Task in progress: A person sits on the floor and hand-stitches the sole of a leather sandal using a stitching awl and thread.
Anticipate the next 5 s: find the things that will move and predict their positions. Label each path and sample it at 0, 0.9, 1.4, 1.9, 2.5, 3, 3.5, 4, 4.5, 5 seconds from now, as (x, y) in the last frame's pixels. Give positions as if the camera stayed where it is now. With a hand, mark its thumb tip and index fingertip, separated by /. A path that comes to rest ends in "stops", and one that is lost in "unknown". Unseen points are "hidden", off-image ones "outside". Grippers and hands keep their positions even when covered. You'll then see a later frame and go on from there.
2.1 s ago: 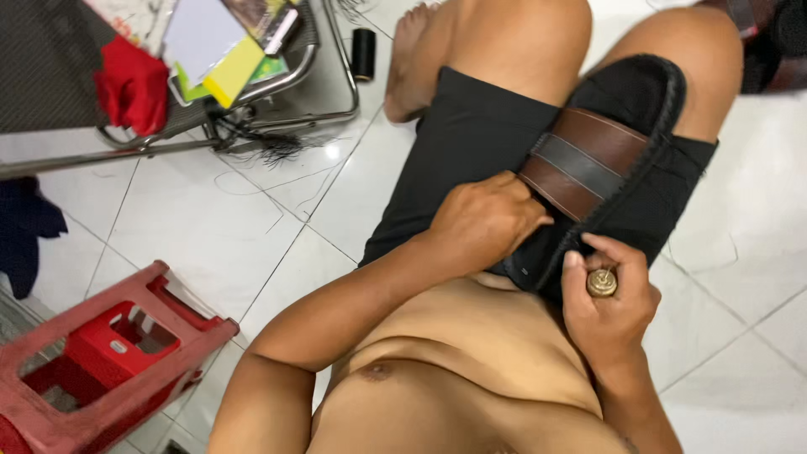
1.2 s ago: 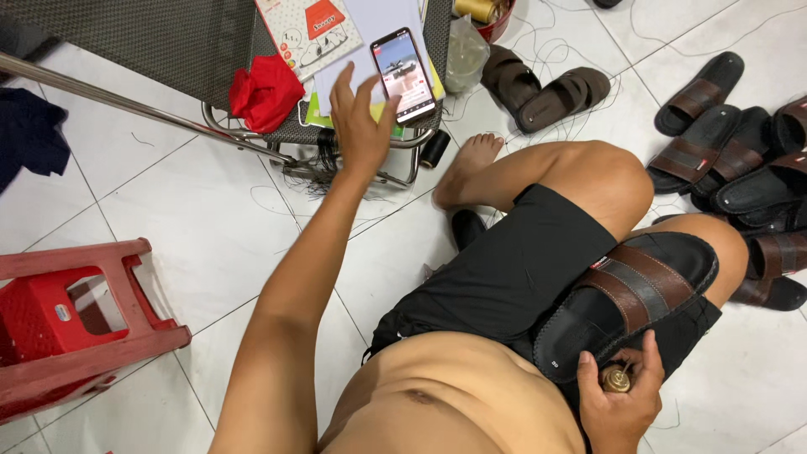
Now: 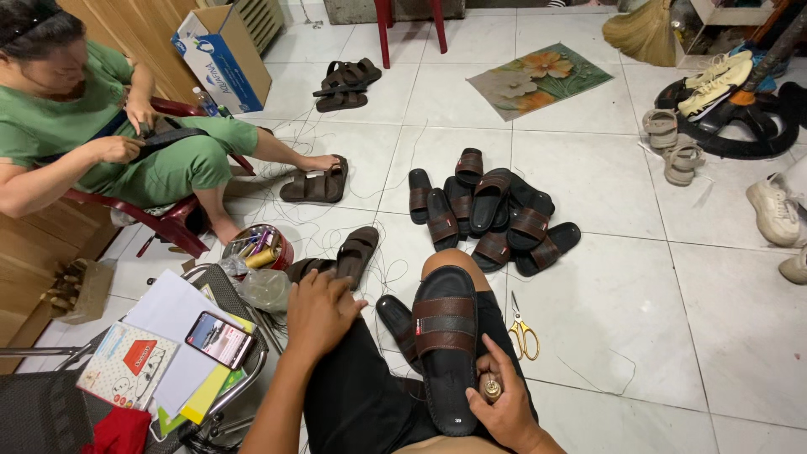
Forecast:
black sandal with brown strap: (446, 346) (467, 344) (475, 344) (472, 349) (472, 350) (471, 351) (475, 346) (480, 332) (481, 334) (465, 317)
brass-handled stitching awl: (490, 387) (505, 393) (514, 397) (515, 396) (516, 395) (515, 395) (519, 394) (526, 387) (525, 389) (510, 379)
left hand: (366, 308)/(351, 287) (341, 304)/(325, 290) (339, 316)/(332, 301) (344, 314)/(337, 299) (349, 313)/(343, 300) (350, 313)/(343, 301) (352, 314)/(343, 302) (352, 312)/(342, 301) (350, 313)/(341, 302) (413, 366)/(384, 313)
right hand: (470, 394)/(488, 343) (483, 399)/(503, 350) (490, 398)/(513, 353) (490, 401)/(508, 352) (491, 400)/(509, 351) (490, 402)/(507, 352) (496, 399)/(513, 350) (500, 386)/(521, 340) (501, 390)/(520, 342) (483, 383)/(505, 332)

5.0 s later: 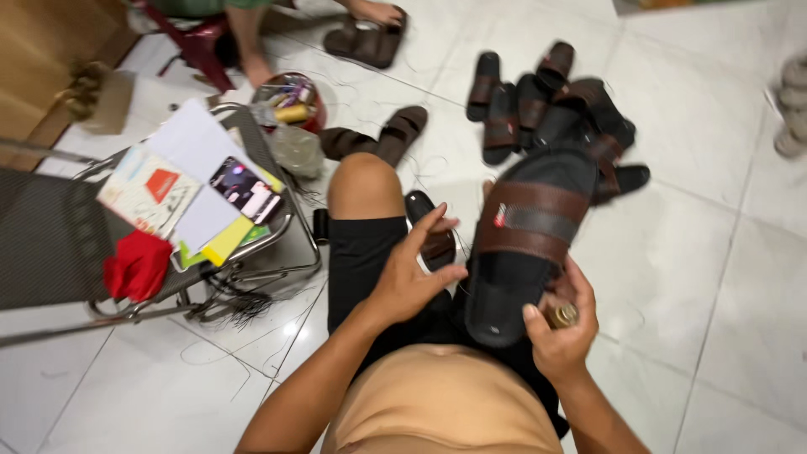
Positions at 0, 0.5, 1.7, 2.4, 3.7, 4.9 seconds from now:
black sandal with brown strap: (530, 240) (467, 211) (429, 224) (489, 143) (467, 247) (453, 256)
brass-handled stitching awl: (561, 315) (574, 298) (633, 263) (614, 180) (498, 212) (515, 300)
black stitching thread: hidden (541, 189) (576, 274) (399, 212) (335, 275) hidden
left hand: (464, 277)/(443, 212) (447, 256)/(443, 221) (387, 254)/(384, 215) (357, 201)/(365, 205) (225, 272)/(223, 272) (487, 219)/(498, 204)
right hand: (529, 311)/(570, 267) (545, 289)/(547, 275) (584, 267)/(595, 280) (563, 172)/(566, 184) (481, 217)/(475, 209) (485, 317)/(507, 264)

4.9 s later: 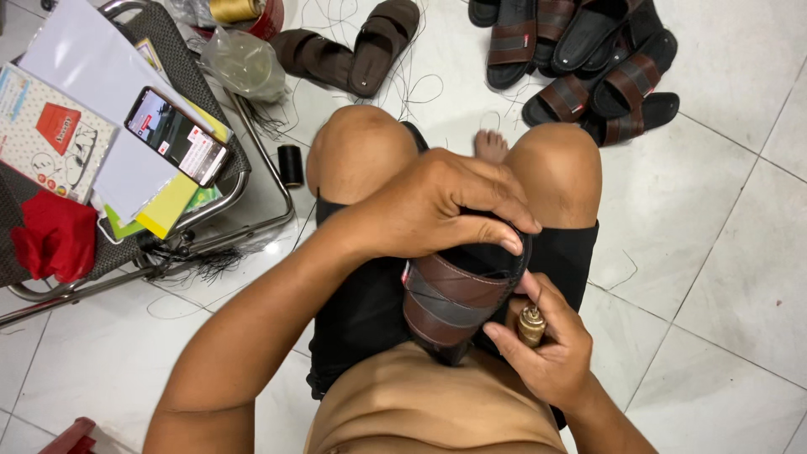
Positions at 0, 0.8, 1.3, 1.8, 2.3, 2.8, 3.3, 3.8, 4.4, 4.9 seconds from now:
black sandal with brown strap: (464, 288) (503, 283) (482, 252) (480, 242) (486, 246) (483, 242) (495, 204) (499, 215) (502, 225) (495, 229)
brass-handled stitching awl: (531, 322) (578, 313) (544, 273) (553, 265) (574, 269) (570, 267) (554, 260) (560, 264) (585, 276) (574, 274)
black stitching thread: hidden hidden hidden hidden hidden hidden hidden (521, 226) (539, 245) (520, 244)
left hand: (520, 255)/(538, 234) (567, 275)/(585, 267) (515, 239)/(534, 213) (521, 232)/(537, 207) (527, 239)/(549, 207) (526, 238)/(537, 213) (511, 248)/(495, 247) (518, 273)/(520, 274) (502, 279)/(498, 237) (504, 273)/(499, 232)
right hand: (491, 333)/(526, 278) (532, 304)/(572, 278) (551, 288)/(535, 242) (555, 284)/(539, 250) (580, 292)/(543, 255) (569, 277)/(540, 254) (552, 275)/(545, 247) (551, 278)/(542, 250) (590, 300)/(561, 261) (586, 284)/(558, 271)

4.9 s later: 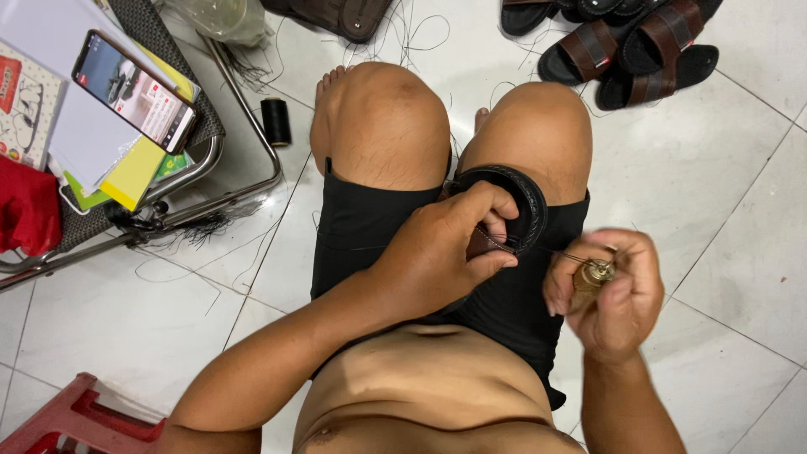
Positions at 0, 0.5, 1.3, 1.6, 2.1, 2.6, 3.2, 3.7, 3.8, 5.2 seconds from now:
black sandal with brown strap: (504, 221) (483, 243) (499, 241) (484, 236) (484, 236) (488, 236) (485, 229) (485, 229) (480, 235) (532, 215)
brass-handled stitching awl: (593, 275) (615, 310) hidden hidden (590, 283) (582, 293) (639, 317) (579, 273) (581, 273) (600, 257)
black stitching thread: (536, 248) (437, 165) (540, 232) (577, 256) (515, 251) (524, 256) (606, 212) (475, 244) (475, 244) hidden
left hand: (511, 268)/(509, 223) (435, 210)/(397, 184) (506, 251)/(486, 243) (399, 136)/(382, 144) (443, 270)/(413, 276) (515, 235)/(471, 198) (481, 334)/(443, 302) (360, 205)/(344, 145) (496, 218)/(524, 165) (521, 229)/(507, 262)
right hand: (607, 289)/(573, 268) (562, 286)/(576, 286) unknown

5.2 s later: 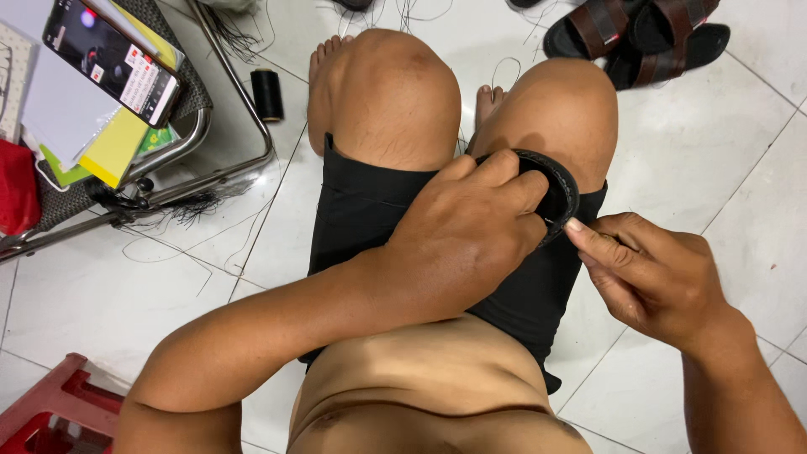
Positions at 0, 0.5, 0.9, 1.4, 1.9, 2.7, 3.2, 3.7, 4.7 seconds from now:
black sandal with brown strap: (536, 202) (530, 190) (526, 205) (498, 211) (517, 199) (609, 241) (554, 250) (533, 229) (542, 223)
brass-handled stitching awl: (599, 246) (599, 245) (599, 246) (636, 269) (593, 312) (591, 303) (653, 277) (705, 256) (609, 256)
black stitching thread: hidden hidden hidden (570, 236) (614, 257) (570, 283) (606, 233) (631, 197) (523, 220)
left hand: (521, 216)/(505, 250) (553, 235)/(564, 234) (536, 250)/(557, 207) (568, 193)/(585, 191) (545, 226)/(593, 212) (580, 293)/(572, 264) (540, 237)/(518, 238) (492, 236)/(510, 152) (533, 217)/(496, 233)
right hand: (594, 248)/(573, 233) (591, 248)/(583, 230) (617, 264)/(598, 241) (688, 257)/(627, 266) (564, 317)/(577, 318) (555, 295)/(559, 282) unknown

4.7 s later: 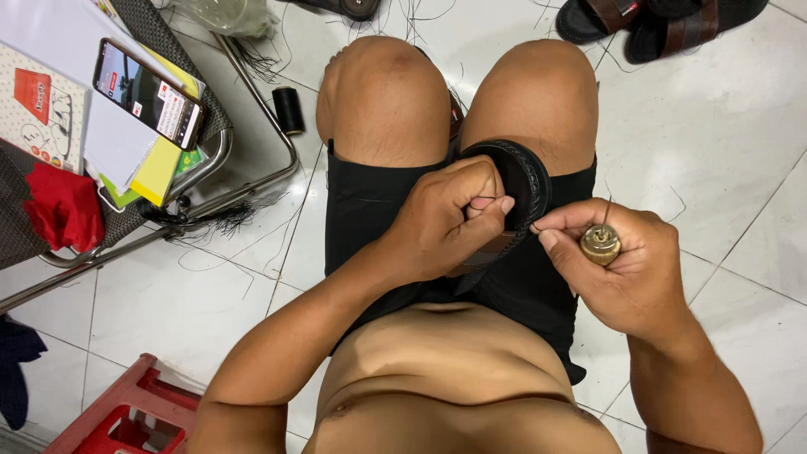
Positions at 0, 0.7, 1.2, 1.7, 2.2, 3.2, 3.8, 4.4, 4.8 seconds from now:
black sandal with brown strap: (507, 212) (500, 250) (497, 249) (459, 266) (469, 241) (479, 256) (498, 252) (521, 244) (507, 236)
brass-handled stitching awl: (600, 242) (567, 235) (575, 264) outside (555, 231) (588, 284) (612, 276) (603, 267) (602, 280)
black stitching thread: (504, 212) (479, 232) (474, 250) (557, 360) (325, 229) (470, 254) hidden hidden hidden
left hand: (508, 208)/(472, 226) (501, 257)/(471, 270) (475, 274)/(479, 269) (498, 376)/(505, 364) (254, 242)/(232, 231) (542, 243)/(562, 210) (576, 244)/(572, 202) (582, 248)/(572, 200) (533, 256)/(516, 282)
right hand: (547, 235)/(545, 235) (524, 237)/(560, 166) (537, 241)/(545, 218) outside/(619, 341) (522, 225)/(534, 182) (588, 294)/(558, 267) (626, 287)/(586, 259) (601, 276)/(589, 255) (594, 277)/(586, 253)

